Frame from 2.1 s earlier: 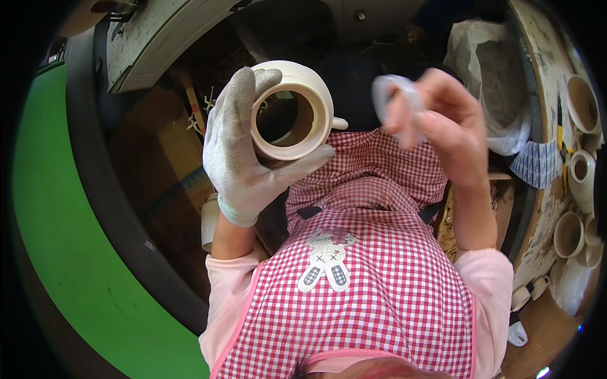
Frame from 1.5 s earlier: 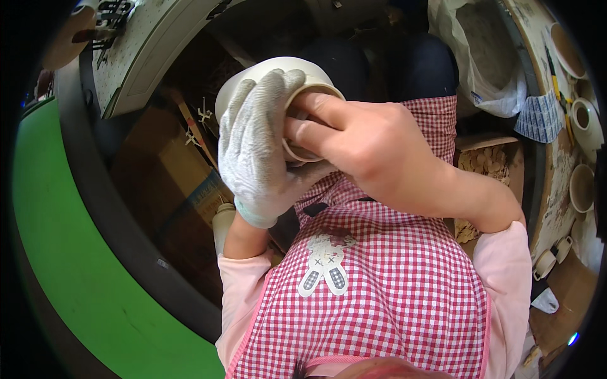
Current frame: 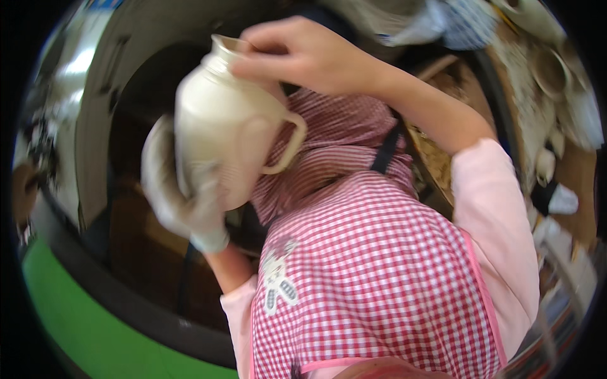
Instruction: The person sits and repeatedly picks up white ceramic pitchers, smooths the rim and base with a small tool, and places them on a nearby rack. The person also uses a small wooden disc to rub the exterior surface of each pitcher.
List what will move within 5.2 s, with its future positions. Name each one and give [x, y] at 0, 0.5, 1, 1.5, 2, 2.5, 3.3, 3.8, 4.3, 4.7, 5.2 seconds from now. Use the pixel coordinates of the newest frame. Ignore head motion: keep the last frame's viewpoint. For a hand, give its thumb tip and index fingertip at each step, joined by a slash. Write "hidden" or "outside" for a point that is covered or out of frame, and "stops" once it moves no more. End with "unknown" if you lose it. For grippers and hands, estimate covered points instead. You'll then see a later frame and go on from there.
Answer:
cream pitcher with handle: [228, 128] [284, 96] [254, 94] [248, 103] [241, 103] [232, 100] [242, 90] [260, 62] [259, 62] [262, 70] [257, 87]
small tan disc: hidden hidden hidden [259, 123] [273, 128] [270, 126] [265, 124] [266, 109] [263, 105] [279, 103] [284, 120]
left hand: [201, 161]/[165, 139] [238, 177]/[243, 148] [214, 152]/[229, 125] [238, 147]/[246, 120] [257, 147]/[261, 122] [260, 132]/[253, 112] [249, 130]/[248, 103] [249, 111]/[253, 88] [256, 109]/[251, 91] [257, 117]/[262, 96] [273, 131]/[265, 111]
right hand: [232, 75]/[249, 75] [413, 46]/[408, 44] [423, 95]/[427, 91] [284, 125]/[259, 126] [276, 123]/[273, 111] [273, 112]/[277, 98] unknown

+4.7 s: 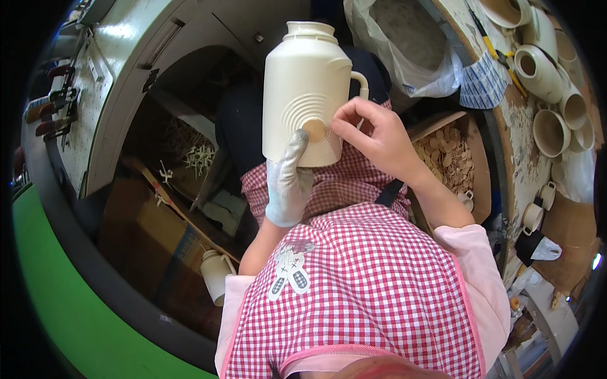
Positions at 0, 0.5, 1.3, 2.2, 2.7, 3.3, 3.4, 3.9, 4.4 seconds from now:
cream pitcher with handle: [305, 97] [299, 116] [299, 92] [291, 97] [283, 100] [276, 117] [276, 118] [280, 113] [309, 134]
small tan disc: [314, 131] [316, 146] [296, 123] [284, 121] [276, 116] [286, 117] [287, 117] [297, 103] [288, 156]
yellow and black knife: [482, 30] [482, 30] hidden [315, 129] [312, 113] hidden hidden hidden [415, 93]
left hand: [293, 138]/[299, 120] [305, 154]/[300, 135] [294, 131]/[288, 106] [281, 136]/[281, 117] [283, 121]/[278, 102] [281, 139]/[280, 120] [282, 138]/[281, 120] [301, 125]/[300, 117] [278, 165]/[283, 146]
right hand: [335, 130]/[338, 127] [323, 142]/[338, 137] [470, 16]/[474, 4] [329, 142]/[310, 115] [330, 129]/[306, 101] [319, 133]/[290, 119] [319, 133]/[290, 119] [345, 129]/[297, 105] [403, 42]/[383, 32]

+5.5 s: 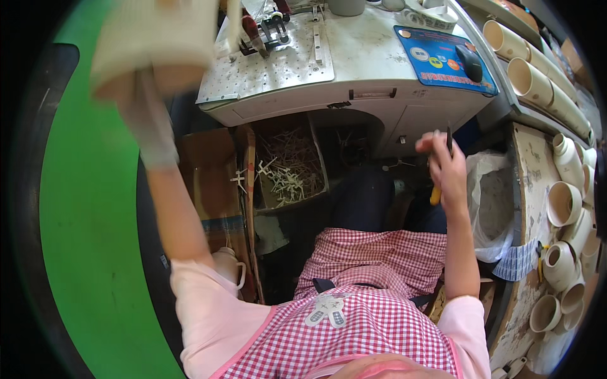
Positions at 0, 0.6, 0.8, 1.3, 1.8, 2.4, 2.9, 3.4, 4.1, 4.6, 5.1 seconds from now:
cream pitcher with handle: [156, 43] [232, 14] [239, 25] hidden hidden [266, 9] stops
cream pitcher with handle: [227, 266] [227, 266] [227, 266] [231, 270] [227, 268] [407, 245] [405, 259] [394, 258] [398, 262] [376, 244] [300, 166]
yellow and black knife: [443, 166] [448, 205] [445, 202] [451, 261] [403, 271] [461, 253] [428, 269] [430, 328] [428, 323] [437, 286] [507, 250]
thin white plastic sprue: hidden hidden hidden hidden [218, 231] [387, 254] [388, 288] [414, 328] [399, 312] hidden hidden
left hand: [186, 59]/[186, 51] [209, 10]/[207, 13] [219, 13]/[222, 16] [236, 247]/[224, 231] [228, 242]/[212, 231] [382, 274]/[411, 246] [394, 290]/[409, 276] [409, 313]/[413, 305] [406, 300]/[410, 295] [338, 233]/[323, 228] [239, 158]/[234, 169]
right hand: [431, 134]/[420, 137] [439, 188]/[432, 190] [435, 188]/[428, 190] [460, 235]/[454, 234] [403, 268]/[398, 258] [470, 245]/[457, 238] [443, 280]/[452, 273] [425, 300]/[423, 322] [418, 305]/[419, 325] [453, 271]/[441, 298] [536, 199]/[543, 195]

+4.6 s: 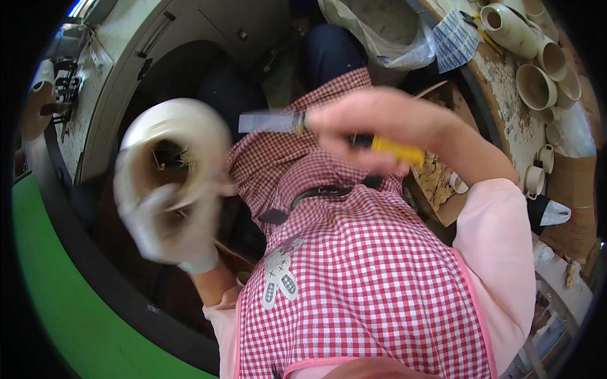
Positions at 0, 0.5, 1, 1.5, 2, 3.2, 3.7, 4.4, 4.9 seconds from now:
cream pitcher with handle: [175, 166] [140, 161] [166, 126] [196, 147] [208, 150] [200, 131] [209, 133] [292, 81] outside
clear plastic ring: hidden hidden hidden [360, 53] [314, 72] hidden hidden hidden hidden
yellow and black knife: [341, 135] [422, 43] [450, 12] stops
left hand: [193, 178]/[169, 189] [109, 199]/[116, 208] [158, 148]/[146, 157] [244, 162]/[151, 136] [259, 160]/[174, 130] [263, 129]/[240, 80] [280, 144]/[252, 90] [263, 127]/[222, 65] outside
right hand: [336, 104]/[360, 145] outside [387, 21]/[391, 21] [367, 58]/[365, 52] [314, 88]/[308, 70] [259, 155]/[247, 130] [269, 151]/[256, 137] [338, 4]/[330, 10] unknown

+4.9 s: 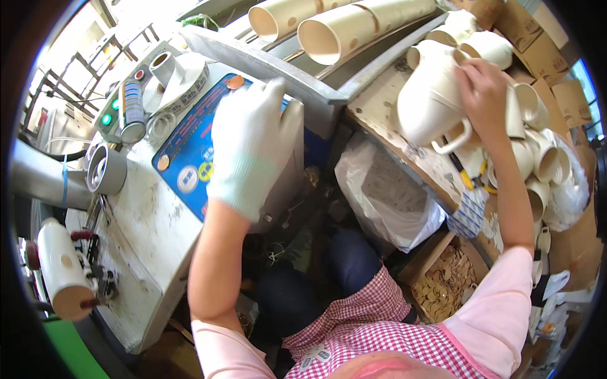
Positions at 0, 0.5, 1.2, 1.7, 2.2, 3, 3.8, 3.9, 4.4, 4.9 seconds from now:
cream pitcher with handle: [432, 95] [431, 108] stops
cream pitcher with handle: hidden hidden outside outside outside [544, 76] [552, 121] stops
cream pitcher with handle: hidden hidden outside outside outside outside outside outside [491, 32] [524, 92]
left hand: [289, 106]/[281, 93] [218, 31]/[210, 33] [214, 51]/[196, 47] [214, 50]/[196, 46] [211, 52]/[193, 49] [205, 54]/[189, 52] [207, 54]/[188, 50] [207, 54]/[188, 49] [206, 58]/[187, 54] [204, 57]/[186, 54]
right hand: [458, 69]/[462, 70] [434, 18]/[426, 19] outside/[379, 5] outside/[377, 2] outside [557, 71]/[551, 84] outside outside [487, 34]/[482, 38] [533, 79]/[532, 83]

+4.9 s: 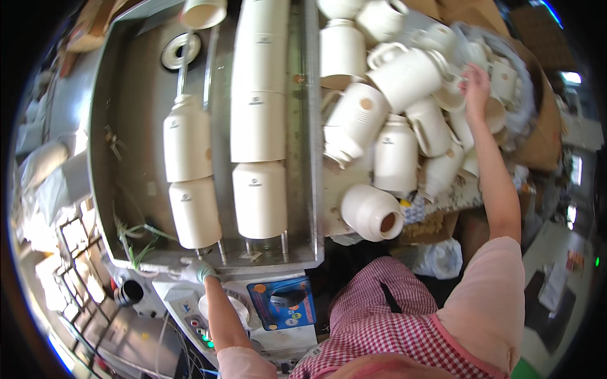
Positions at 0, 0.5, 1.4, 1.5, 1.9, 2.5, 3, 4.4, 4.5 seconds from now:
cream pitcher with handle: [195, 213] [195, 213] [195, 213] [195, 213] [195, 213] [188, 206] [182, 107] [182, 90] [182, 90]
cream pitcher with handle: [187, 140] [187, 140] [187, 140] [187, 140] [187, 140] [181, 149] [186, 52] [186, 308] [186, 308]
cream pitcher with handle: [204, 11] [240, 4] [287, 0] [439, 21] [487, 115] hidden hidden hidden hidden
left hand: [179, 258]/[167, 270] [187, 261]/[171, 271] [185, 256]/[171, 270] [183, 254]/[169, 267] [186, 250]/[170, 260] [185, 255]/[171, 266] [187, 257]/[173, 266] [209, 272]/[196, 278] [270, 296]/[254, 298]
right hand: [465, 68]/[462, 66] [217, 18]/[220, 6] outside [436, 44]/[436, 33] [502, 95]/[493, 93] [209, 234]/[200, 227] [188, 97]/[186, 95] [266, 319]/[262, 316] [279, 348]/[276, 345]

